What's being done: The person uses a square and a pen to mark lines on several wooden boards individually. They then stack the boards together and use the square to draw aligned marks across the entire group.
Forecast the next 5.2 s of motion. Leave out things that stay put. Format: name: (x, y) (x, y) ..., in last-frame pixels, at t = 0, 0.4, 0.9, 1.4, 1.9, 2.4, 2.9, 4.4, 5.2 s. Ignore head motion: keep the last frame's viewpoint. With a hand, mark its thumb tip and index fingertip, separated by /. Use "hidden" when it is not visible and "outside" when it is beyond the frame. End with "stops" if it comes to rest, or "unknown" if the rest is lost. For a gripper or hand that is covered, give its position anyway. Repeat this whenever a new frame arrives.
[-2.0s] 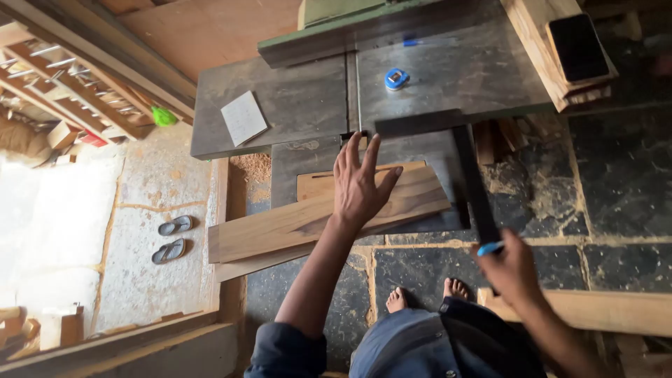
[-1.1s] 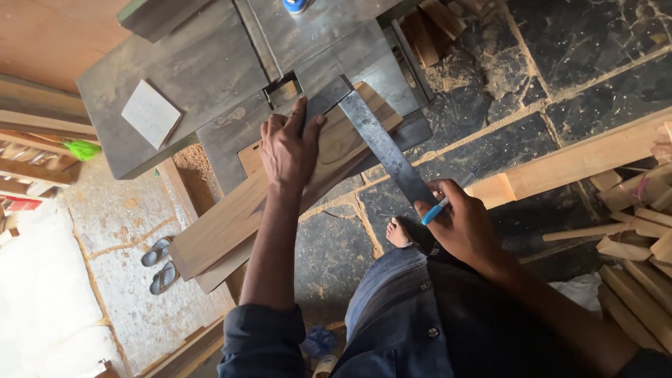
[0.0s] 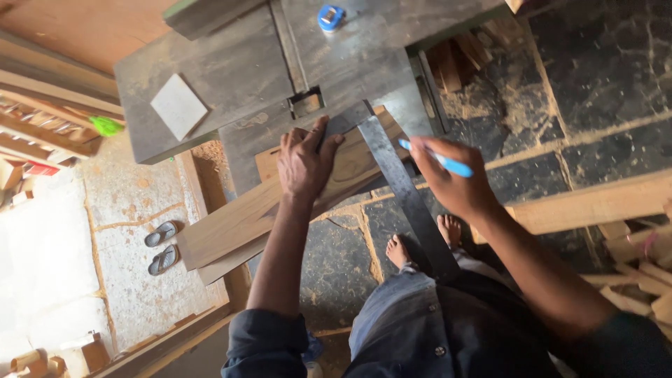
metal try square: (395, 173) (386, 176) (369, 180) (368, 182) (370, 181) (368, 178) (367, 176) (366, 196) (354, 204)
blue and white pen: (441, 161) (410, 150) (396, 142) (423, 242) (426, 247) (440, 249) (442, 241) (374, 137) (419, 255)
left hand: (340, 137)/(321, 117) (334, 142)/(313, 122) (319, 149)/(302, 129) (323, 145)/(306, 123) (324, 139)/(300, 123) (323, 140)/(300, 124) (321, 143)/(297, 125) (316, 163)/(294, 146) (313, 165)/(285, 153)
right hand: (418, 152)/(414, 143) (387, 152)/(384, 140) (368, 144)/(367, 138) (398, 235)/(395, 216) (398, 236)/(398, 215) (413, 240)/(409, 219) (414, 232)/(410, 213) (366, 155)/(374, 162) (392, 251)/(384, 232)

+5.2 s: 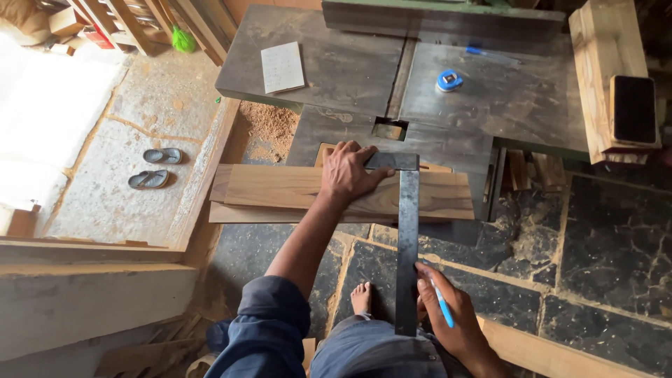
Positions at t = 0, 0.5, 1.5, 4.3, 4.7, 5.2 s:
metal try square: (408, 226) (410, 225) (410, 224) (416, 215) (416, 215) (383, 216)
blue and white pen: (441, 301) (448, 303) (462, 218) hidden (471, 276) (402, 262)
left hand: (395, 173)/(374, 150) (394, 172)/(376, 148) (395, 172)/(376, 150) (400, 163)/(383, 141) (399, 166)/(380, 143) (395, 115)/(326, 56)
right hand: (422, 283)/(418, 265) (429, 283)/(420, 269) (444, 207)/(439, 198) (619, 242)/(609, 240) (447, 260)/(443, 257) (375, 273)/(384, 266)

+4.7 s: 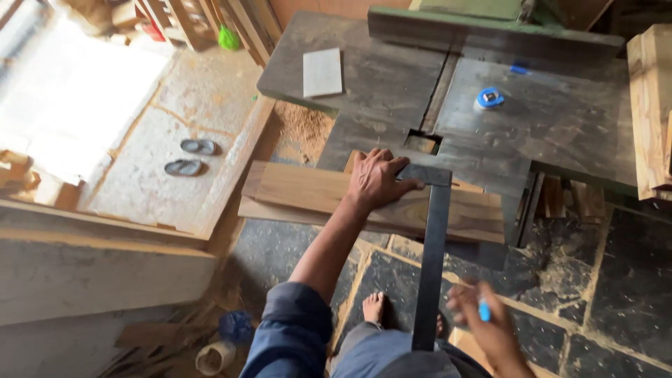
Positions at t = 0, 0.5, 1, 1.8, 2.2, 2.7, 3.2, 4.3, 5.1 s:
metal try square: (435, 239) (403, 237) (362, 234) (356, 255) (354, 260) (389, 270) (371, 262) (372, 269) (394, 281)
blue and white pen: (484, 310) (416, 285) (476, 214) (452, 210) (380, 184) (334, 214) (328, 205) (347, 207) (334, 226)
left hand: (424, 189)/(407, 163) (437, 146)/(378, 83) (435, 248)/(430, 201) (404, 233)/(384, 218) (419, 237)/(393, 218) (452, 219)/(442, 212) (421, 228)/(412, 219) (435, 253)/(421, 234) (435, 209)/(450, 215)
right hand: (461, 290)/(457, 286) (388, 293)/(397, 287) (447, 210)/(449, 205) (429, 210)/(433, 210) (392, 182)/(387, 185) (322, 229)/(331, 230) (317, 219)/(324, 212) (333, 217)/(344, 217) (323, 243)/(333, 244)

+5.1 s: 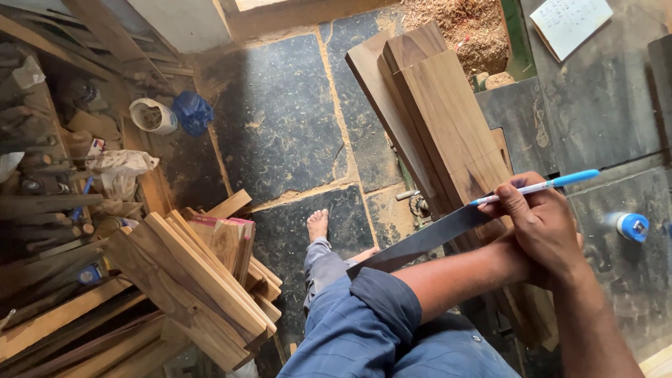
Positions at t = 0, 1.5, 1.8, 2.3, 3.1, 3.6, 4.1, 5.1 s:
metal try square: (452, 227) (458, 218) (441, 230) (466, 223) (456, 217) (456, 218) (450, 218) (441, 203)
blue and white pen: (538, 187) (574, 166) (510, 195) (618, 188) (552, 186) (534, 185) (525, 184) (544, 172)
left hand: (578, 233)/(584, 249) (549, 283)/(541, 265) (549, 284)/(538, 265) (557, 296)/(544, 258) (567, 260)/(577, 248) (578, 229)/(583, 244) (575, 263)/(576, 262) (512, 220)/(514, 207)
right hand: (504, 187)/(500, 190) (529, 170)/(530, 172) (480, 198)/(481, 197) (579, 176)/(578, 183) (519, 182)/(514, 189) (503, 183)/(497, 188) (494, 183)/(488, 189) (502, 176)/(496, 181)

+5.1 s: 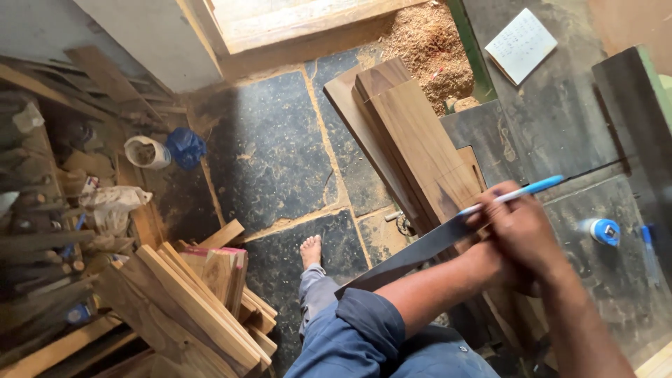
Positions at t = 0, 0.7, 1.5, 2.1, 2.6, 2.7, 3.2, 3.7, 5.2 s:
metal try square: (439, 239) (547, 256) outside outside outside (611, 377) (556, 263) (570, 273) (548, 267)
blue and white pen: (514, 194) (577, 322) outside outside outside outside (521, 301) (522, 333) (580, 363)
wooden board with dark grain: (458, 205) (458, 205) (490, 222) (539, 207) (549, 256) (555, 250) stops
left hand: (508, 250)/(507, 237) outside/(640, 322) (522, 301)/(603, 277) (585, 185)/(579, 191) (545, 246)/(512, 257) (596, 274)/(577, 257) (587, 204)/(607, 179) (597, 212)/(616, 192) (592, 211)/(615, 194)

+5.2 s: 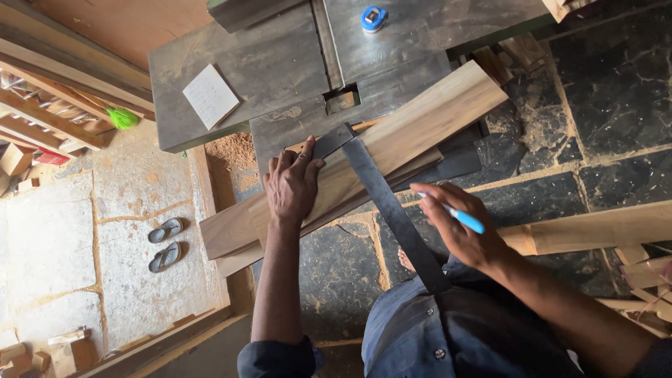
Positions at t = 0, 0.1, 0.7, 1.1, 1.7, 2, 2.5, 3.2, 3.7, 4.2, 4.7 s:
metal try square: (380, 192) (380, 193) (378, 192) (378, 188) (380, 194) (382, 195) (378, 197) (271, 217) (324, 260) (323, 268) (319, 260)
blue and white pen: (455, 213) (448, 189) (400, 145) (396, 131) (388, 143) (374, 119) (431, 239) (395, 150) (358, 176) (355, 173) (344, 171)
left hand: (322, 161)/(312, 139) (322, 162)/(312, 140) (322, 164)/(310, 142) (322, 167)/(310, 145) (323, 169)/(310, 148) (322, 168)/(310, 147) (320, 172)/(305, 150) (338, 187)/(303, 168) (350, 222)/(333, 212) (326, 233)/(310, 231) (311, 224)/(302, 226)
right hand: (431, 197)/(417, 185) (426, 180)/(412, 173) (377, 146)/(374, 140) (372, 141)/(370, 140) (373, 150)/(377, 154) (369, 139)/(382, 153) (414, 233)/(409, 223) (363, 160)/(362, 166) (344, 191)/(346, 186) (342, 187)/(344, 181) (335, 181)/(338, 179)

